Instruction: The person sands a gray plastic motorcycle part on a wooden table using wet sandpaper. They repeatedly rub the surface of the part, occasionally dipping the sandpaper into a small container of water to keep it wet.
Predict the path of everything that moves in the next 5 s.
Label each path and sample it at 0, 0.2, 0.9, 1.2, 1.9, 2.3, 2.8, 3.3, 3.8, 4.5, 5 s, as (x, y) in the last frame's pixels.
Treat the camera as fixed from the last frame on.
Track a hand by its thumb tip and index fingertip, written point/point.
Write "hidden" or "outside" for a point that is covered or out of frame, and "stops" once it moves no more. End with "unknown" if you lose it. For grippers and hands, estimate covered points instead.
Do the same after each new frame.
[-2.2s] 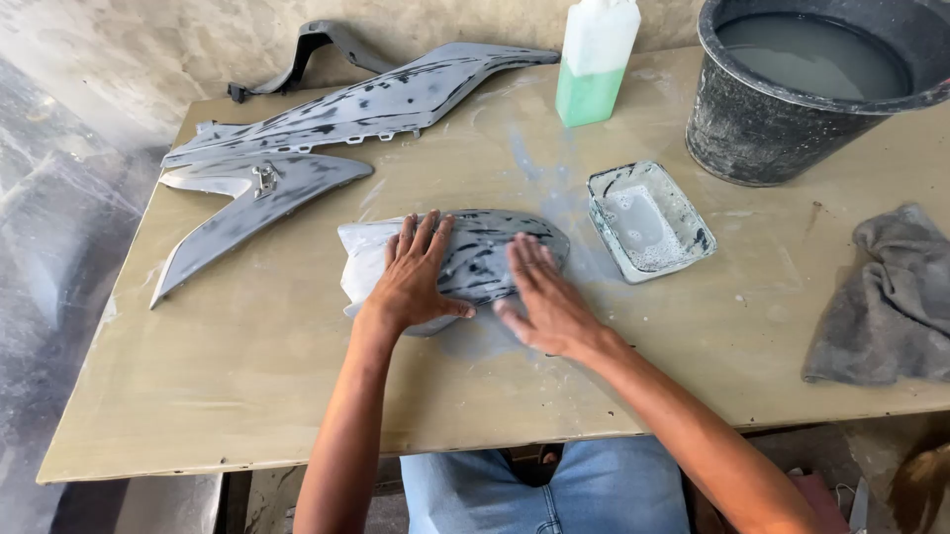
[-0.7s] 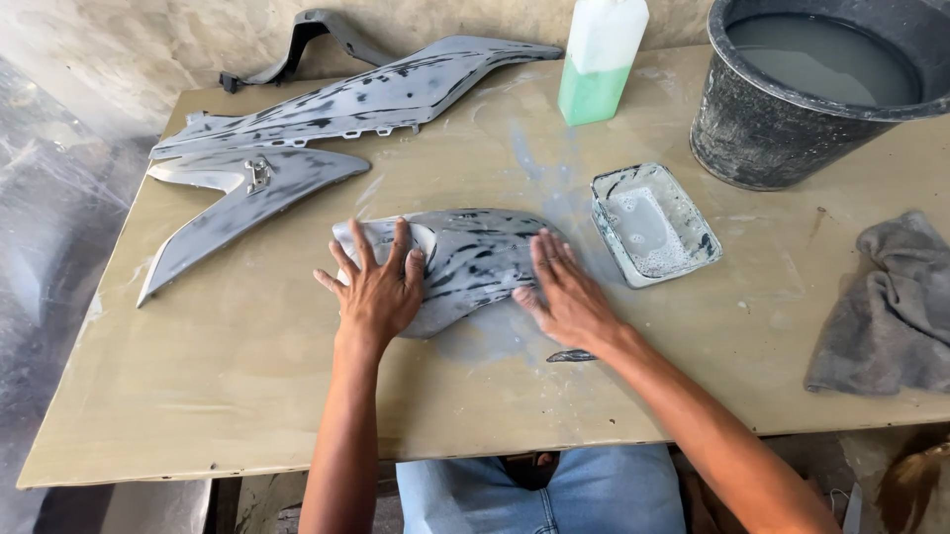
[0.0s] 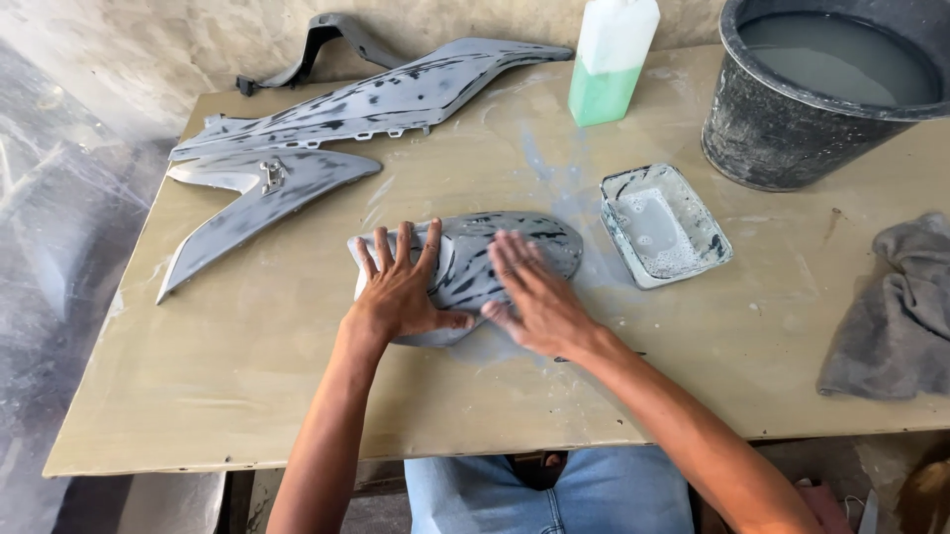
left hand: (470, 324)/(431, 222) (471, 328)/(429, 225) (478, 321)/(428, 222) (440, 260)/(429, 225) (433, 262)/(433, 224) (433, 265)/(433, 227) (432, 265)/(433, 226) (433, 266)/(433, 230) (442, 263)/(443, 232) (453, 266)/(450, 230) (454, 267)/(452, 230)
right hand: (483, 306)/(490, 243) (476, 309)/(477, 245) (525, 299)/(547, 249) (479, 343)/(489, 272) (522, 304)/(545, 257) (481, 324)/(496, 260) (488, 311)/(505, 249) (497, 299)/(512, 240) (483, 314)/(494, 253) (526, 269)/(548, 231) (515, 282)/(533, 231)

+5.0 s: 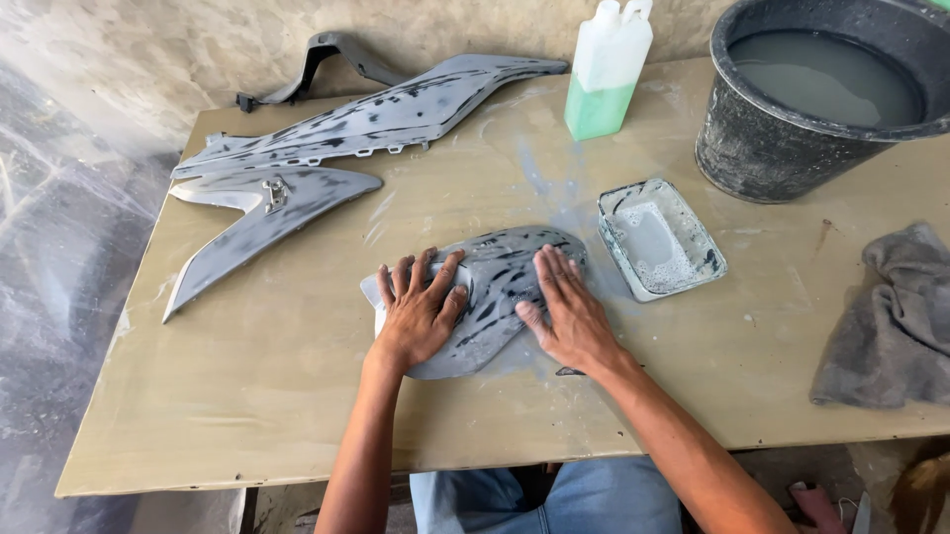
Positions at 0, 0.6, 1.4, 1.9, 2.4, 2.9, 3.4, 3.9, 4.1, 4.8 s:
left hand: (461, 291)/(458, 253) (463, 300)/(456, 253) (466, 304)/(449, 248) (453, 299)/(453, 250) (454, 299)/(451, 252) (457, 299)/(454, 252) (470, 312)/(449, 252) stops
right hand: (520, 306)/(537, 254) (494, 330)/(508, 270) (510, 308)/(525, 259) (489, 328)/(504, 269) (491, 331)/(511, 271) (485, 339)/(503, 276) (500, 326)/(512, 270) (507, 321)/(516, 267) (536, 291)/(554, 252) (496, 333)/(511, 273)

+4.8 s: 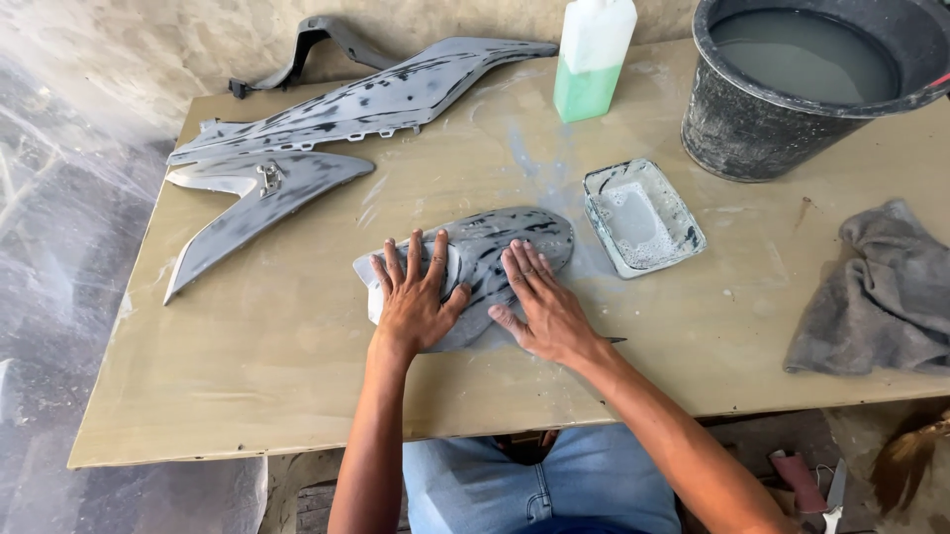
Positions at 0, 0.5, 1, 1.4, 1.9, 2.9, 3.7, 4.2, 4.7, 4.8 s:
left hand: (465, 291)/(441, 233) (465, 291)/(441, 233) (484, 316)/(441, 234) (478, 333)/(443, 234) (478, 334)/(446, 234) (483, 329)/(444, 233) stops
right hand: (489, 309)/(503, 252) (484, 316)/(494, 256) (484, 315)/(495, 258) (501, 287)/(514, 241) (515, 276)/(535, 238) (531, 272)/(545, 235) (482, 290)/(500, 244) (517, 269)/(540, 235) (536, 267)/(558, 238) (513, 282)/(534, 243)

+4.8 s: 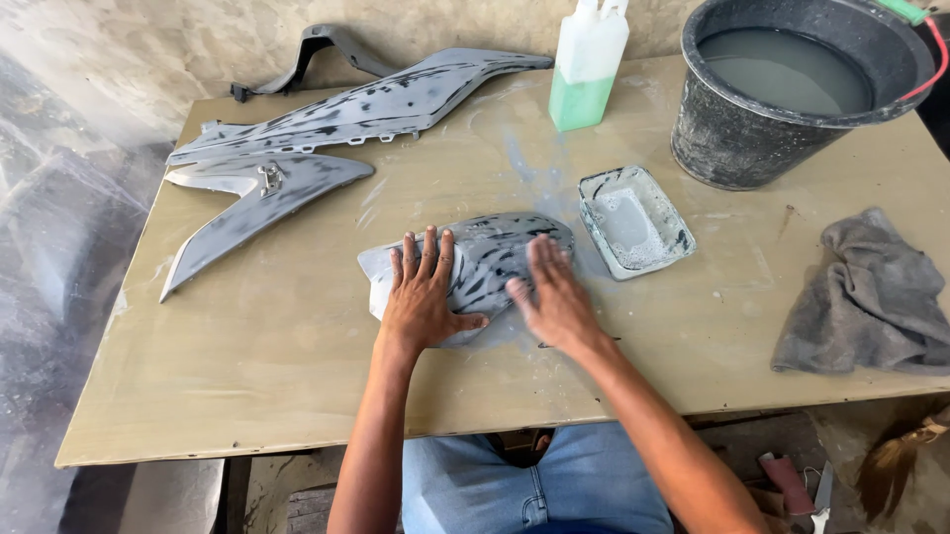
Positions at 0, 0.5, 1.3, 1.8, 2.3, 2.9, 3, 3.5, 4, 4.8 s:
right hand: (514, 279)/(533, 243) (529, 277)/(552, 246) (469, 336)/(486, 277) (471, 334)/(491, 280) (479, 318)/(503, 267) (467, 312)/(478, 257) (478, 300)/(484, 251) (461, 319)/(465, 262) (460, 302)/(467, 249) (522, 253)/(537, 225)

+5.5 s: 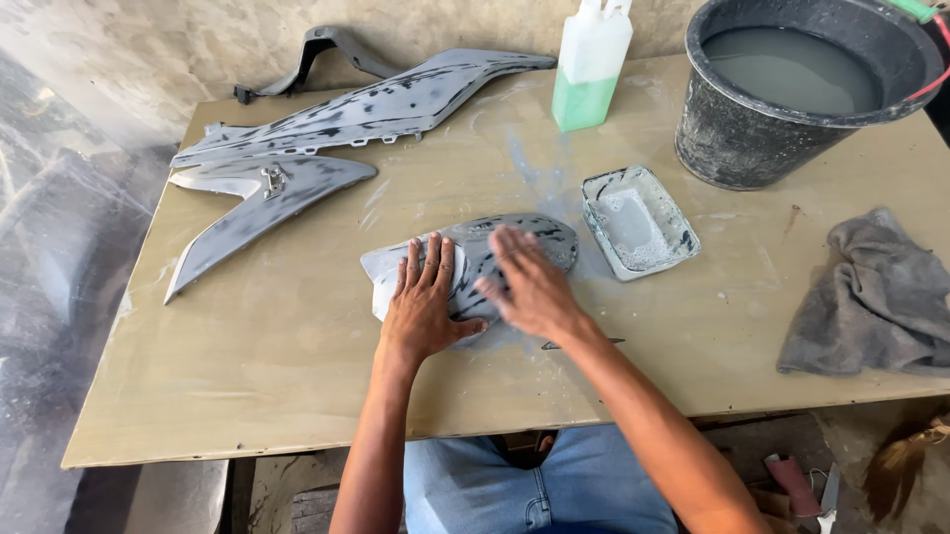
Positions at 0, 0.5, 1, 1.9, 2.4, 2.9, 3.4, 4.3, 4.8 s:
gray rounded plastic motorcycle cover: (471, 276) (471, 275) (469, 276) (468, 277) (468, 279) (468, 279) (469, 279) (473, 280) (495, 291)
left hand: (481, 330)/(445, 241) (482, 329)/(448, 239) (447, 285)/(452, 248) (438, 283)/(445, 243) (439, 286)/(446, 243) (439, 285)/(447, 243) (439, 286)/(446, 242) (449, 283)/(452, 244) (471, 289)/(472, 248)
right hand: (476, 276)/(488, 231) (506, 271)/(521, 232) (506, 273)/(523, 234) (453, 301)/(464, 249) (451, 295)/(467, 247) (458, 298)/(472, 252) (460, 299)/(473, 252) (468, 302)/(476, 254) (505, 306)/(512, 258)

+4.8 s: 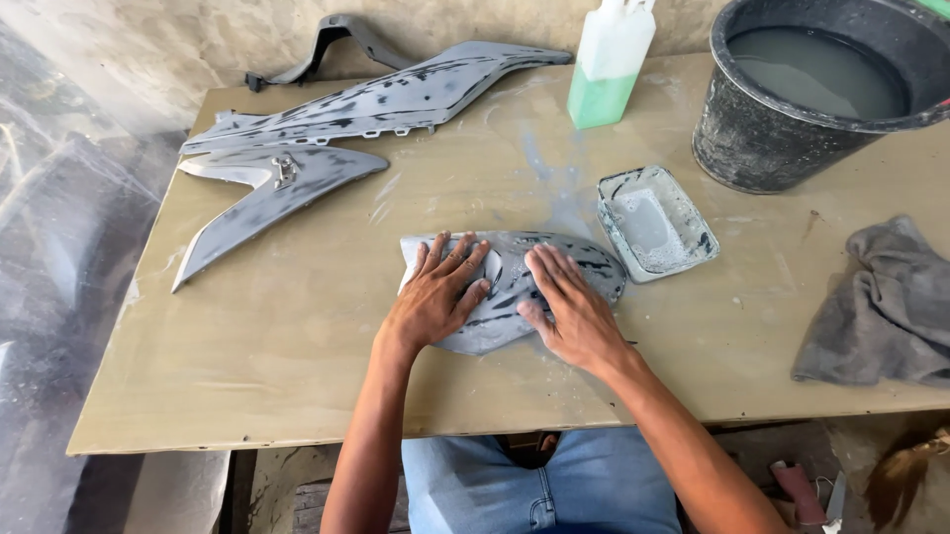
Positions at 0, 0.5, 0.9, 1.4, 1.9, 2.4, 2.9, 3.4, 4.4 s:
small gray piece of sandpaper: hidden hidden hidden hidden hidden hidden (517, 259) (536, 244) (563, 291)
right hand: (519, 304)/(526, 255) (493, 306)/(502, 251) (482, 290)/(500, 243) (478, 290)/(490, 242) (485, 304)/(495, 253) (479, 302)/(491, 254) (499, 320)/(501, 276) (520, 295)/(520, 253) (570, 307)/(563, 302)

